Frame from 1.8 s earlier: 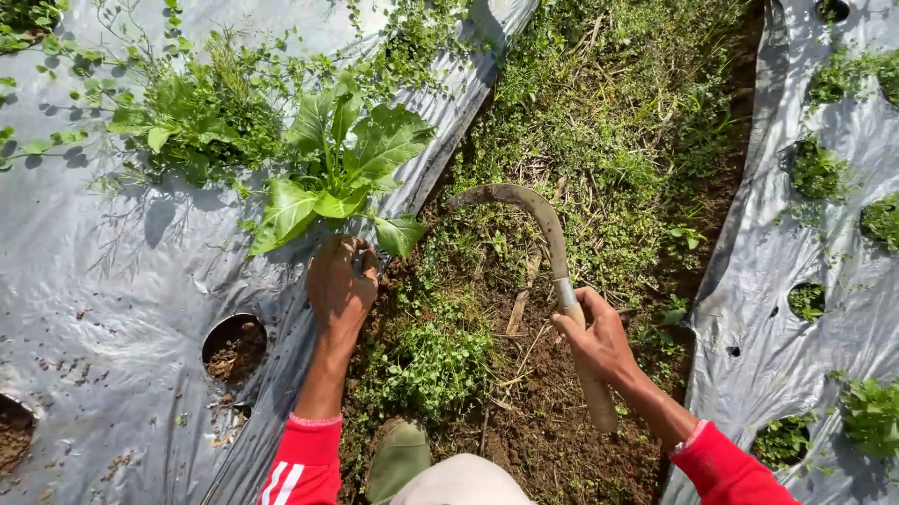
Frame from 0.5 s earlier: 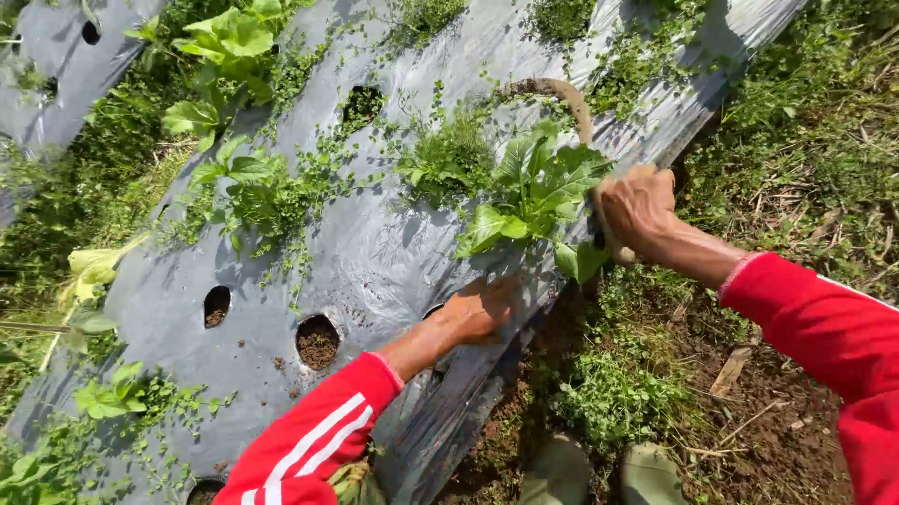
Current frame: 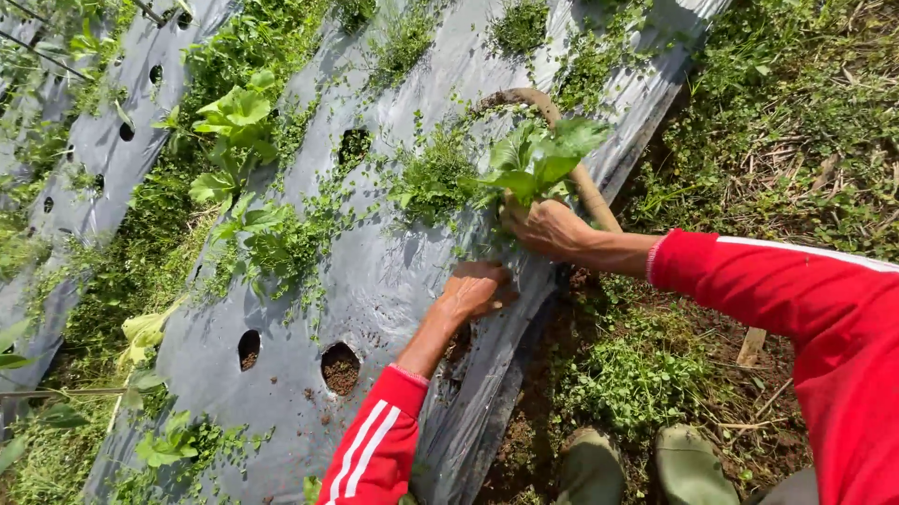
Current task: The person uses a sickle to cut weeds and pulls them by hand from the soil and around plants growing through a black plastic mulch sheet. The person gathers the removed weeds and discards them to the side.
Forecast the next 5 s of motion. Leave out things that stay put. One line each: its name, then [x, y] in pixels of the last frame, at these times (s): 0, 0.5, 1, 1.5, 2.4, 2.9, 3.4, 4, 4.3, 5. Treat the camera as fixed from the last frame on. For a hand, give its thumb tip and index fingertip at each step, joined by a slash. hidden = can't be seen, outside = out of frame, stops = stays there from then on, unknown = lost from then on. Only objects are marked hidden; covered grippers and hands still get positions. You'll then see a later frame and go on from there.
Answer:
broad-leaved vegetable plant: [537, 166] [547, 153] [560, 154] [561, 148] [563, 150] [568, 148] [569, 149] [570, 155] [566, 153] [575, 154]
small tuft of fine weeds: hidden [492, 197] [492, 197] [492, 197] [495, 202] [496, 198] [503, 198] [466, 200] [491, 180] [526, 193]
left hand: [506, 304]/[507, 280] [504, 234]/[506, 220] [478, 220]/[481, 224] [494, 228]/[477, 201] [477, 225]/[488, 217] [497, 240]/[483, 197] [496, 216]/[498, 225] [445, 213]/[451, 210] [485, 188]/[490, 184] [514, 196]/[516, 202]
right hand: [535, 225]/[510, 213] [561, 202]/[538, 199] [566, 211]/[533, 202] [569, 206]/[533, 198] [573, 215]/[524, 203] [576, 214]/[527, 203] [569, 217]/[528, 202] [575, 216]/[533, 201] [577, 219]/[534, 205] [591, 217]/[541, 202]

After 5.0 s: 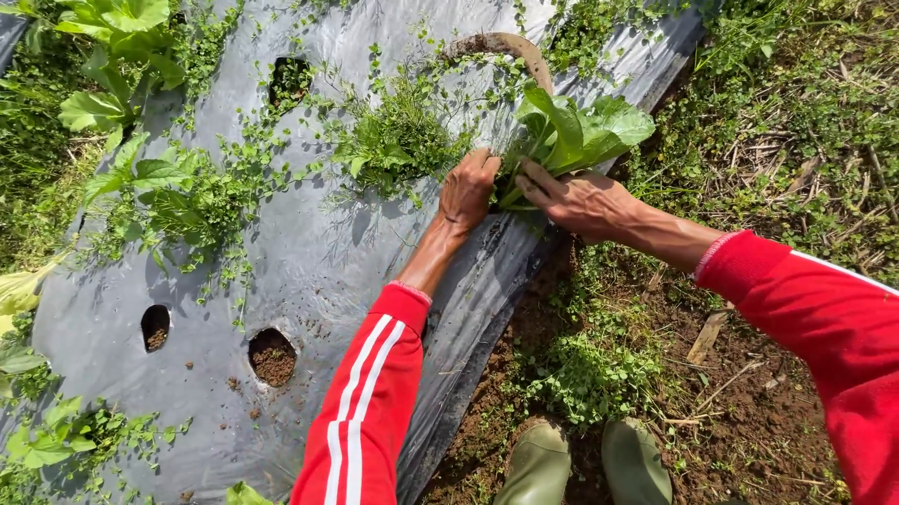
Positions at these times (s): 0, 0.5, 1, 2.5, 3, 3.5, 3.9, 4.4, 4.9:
broad-leaved vegetable plant: [573, 140] [556, 138] [547, 131] [431, 150] [429, 149] [434, 156] [427, 150] stops
small tuft of fine weeds: [500, 168] [481, 206] [547, 356] hidden hidden hidden hidden hidden hidden
leafy weed sprig: hidden hidden hidden [515, 173] [540, 181] [563, 147] hidden hidden hidden
left hand: [486, 170]/[487, 178] [454, 218]/[468, 228] [509, 349]/[521, 355] [485, 207]/[484, 173] [493, 218]/[477, 180] [490, 223]/[476, 183] stops
right hand: [573, 209]/[521, 188] [553, 214]/[508, 191] [545, 192]/[517, 190] [519, 196]/[535, 205] [535, 179]/[538, 193] [560, 162]/[570, 162] [523, 217]/[521, 204] [505, 195]/[509, 191] [523, 219]/[513, 192]

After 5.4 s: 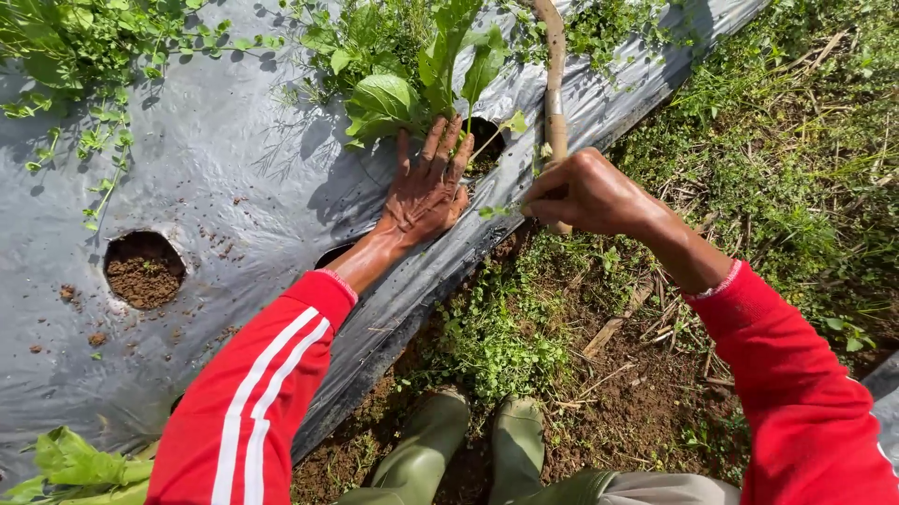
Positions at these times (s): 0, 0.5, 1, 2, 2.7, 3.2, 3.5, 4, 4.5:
broad-leaved vegetable plant: [428, 77] [430, 73] [427, 76] [458, 118] [544, 84] [558, 80] [555, 80] [561, 85] [561, 88]
bushy clump of weeds: [365, 45] [365, 45] [365, 45] [365, 45] [365, 45] [374, 27] [379, 36] [390, 34] [381, 44]
left hand: [461, 182]/[473, 133] [463, 183]/[470, 132] [465, 181]/[474, 133] [400, 225]/[391, 190] [403, 190]/[393, 166] [428, 79]/[426, 81] [404, 94]/[396, 104] [369, 62]/[353, 77] [408, 56]/[417, 44]
right hand: [531, 217]/[525, 213] [489, 130]/[496, 121] [494, 164]/[507, 164] [450, 245]/[447, 234] [445, 155]/[441, 78] [456, 140]/[481, 67] [460, 142]/[480, 77] [463, 144]/[477, 93] [467, 141]/[473, 104]

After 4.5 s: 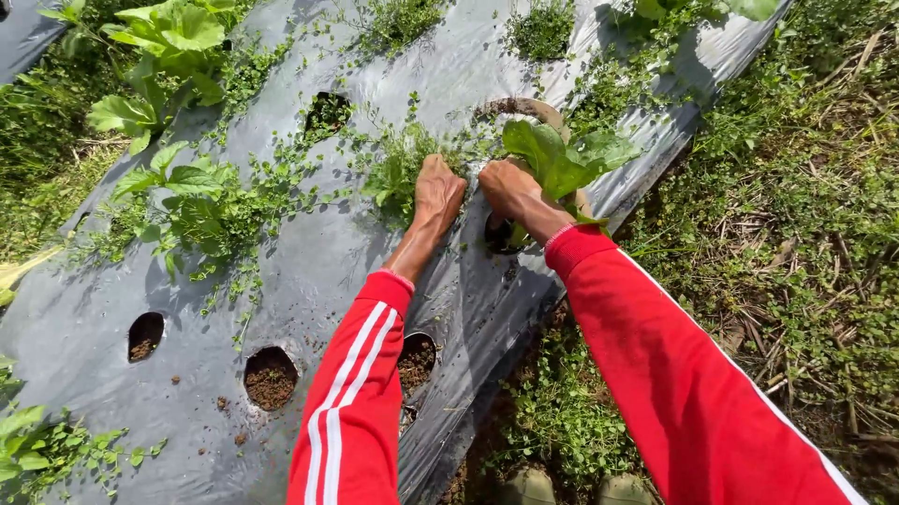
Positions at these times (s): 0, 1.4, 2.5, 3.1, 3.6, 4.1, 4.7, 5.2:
bushy clump of weeds: [407, 168] [424, 184] [421, 181] [402, 188] [380, 200] [385, 192] [403, 193] [401, 204]
left hand: [433, 170]/[438, 159] [418, 191]/[411, 207] [419, 163]/[410, 182] [379, 173]/[376, 190] [367, 193]/[353, 194] [409, 197]/[411, 210] [420, 197]/[415, 203] [415, 210]/[400, 174]
right hand: [497, 222]/[495, 191] [493, 216]/[493, 196] [493, 197]/[495, 195] [495, 194]/[501, 200] [491, 198]/[498, 198] [496, 205]/[499, 200] [488, 206]/[496, 199] [492, 190]/[496, 199]

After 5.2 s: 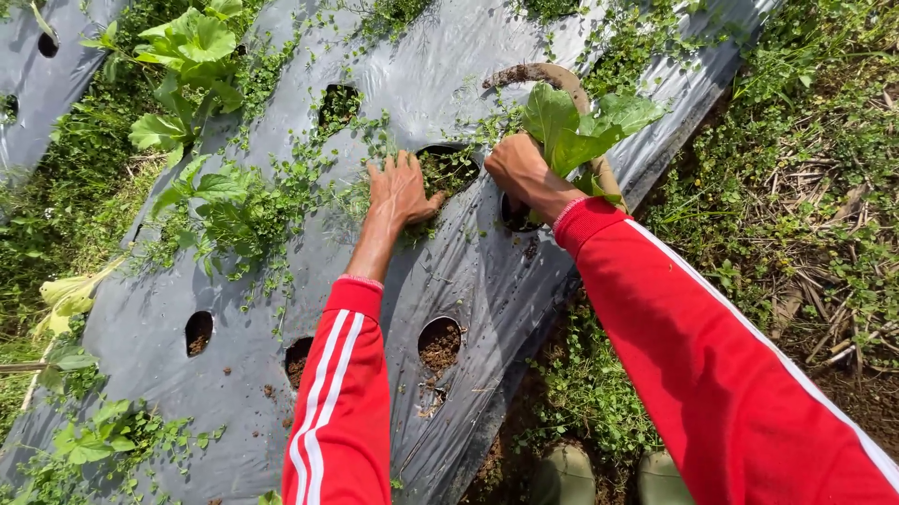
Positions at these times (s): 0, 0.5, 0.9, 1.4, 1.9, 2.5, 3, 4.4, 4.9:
bushy clump of weeds: [414, 189] [401, 191] [415, 192] [427, 200] [424, 187] [446, 178] [445, 170] [419, 173] [407, 182]
left hand: [429, 194]/[411, 159] [432, 190]/[427, 200] [395, 176]/[398, 183] [422, 207]/[410, 190] [405, 189]/[396, 185] [430, 209]/[437, 172] [431, 172]/[427, 157] [459, 153]/[466, 168] [413, 167]/[409, 177]

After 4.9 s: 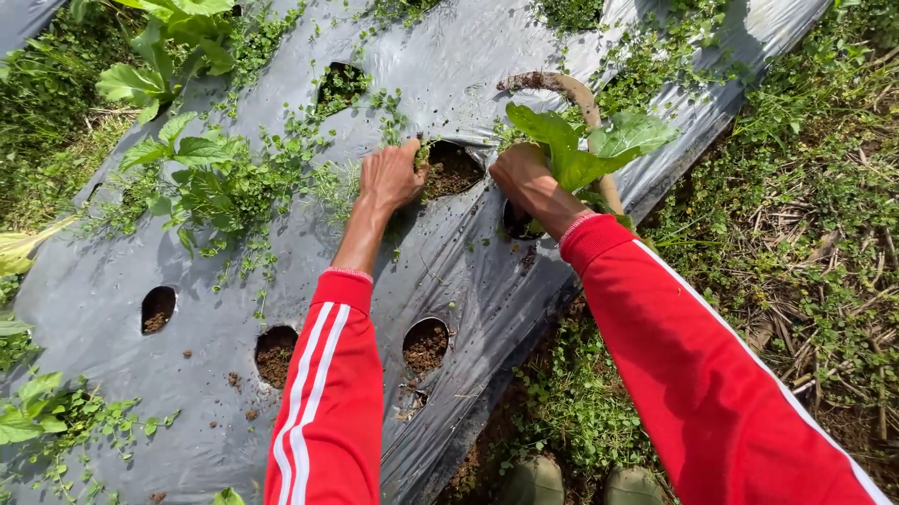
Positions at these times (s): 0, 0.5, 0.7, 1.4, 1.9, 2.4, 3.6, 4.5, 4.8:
sickle with wooden handle: [593, 122] [593, 122] [593, 122] [593, 122] [593, 122] [593, 122] [593, 122] [609, 123] [642, 187]
broad-leaved vegetable plant: [583, 151] [586, 153] [585, 154] [584, 154] [596, 161] [573, 187] stops
bushy clump of weeds: [410, 171] [431, 170] [414, 180] [435, 174] [426, 188] [418, 196] [621, 384] stops
left hand: [417, 157]/[412, 166] [445, 153]/[455, 154] [418, 154]/[414, 131] [444, 159]/[447, 154] [425, 196]/[435, 187] [399, 198]/[419, 173] [605, 345]/[620, 330] [562, 317]/[569, 299] [505, 258]/[500, 242]
right hand: [512, 174]/[523, 182] [513, 178]/[523, 184] [513, 181]/[524, 187] [510, 174]/[519, 180] [514, 208]/[516, 178] [607, 386]/[575, 332] [764, 397]/[781, 374] [626, 231]/[632, 222] [626, 256]/[635, 239]

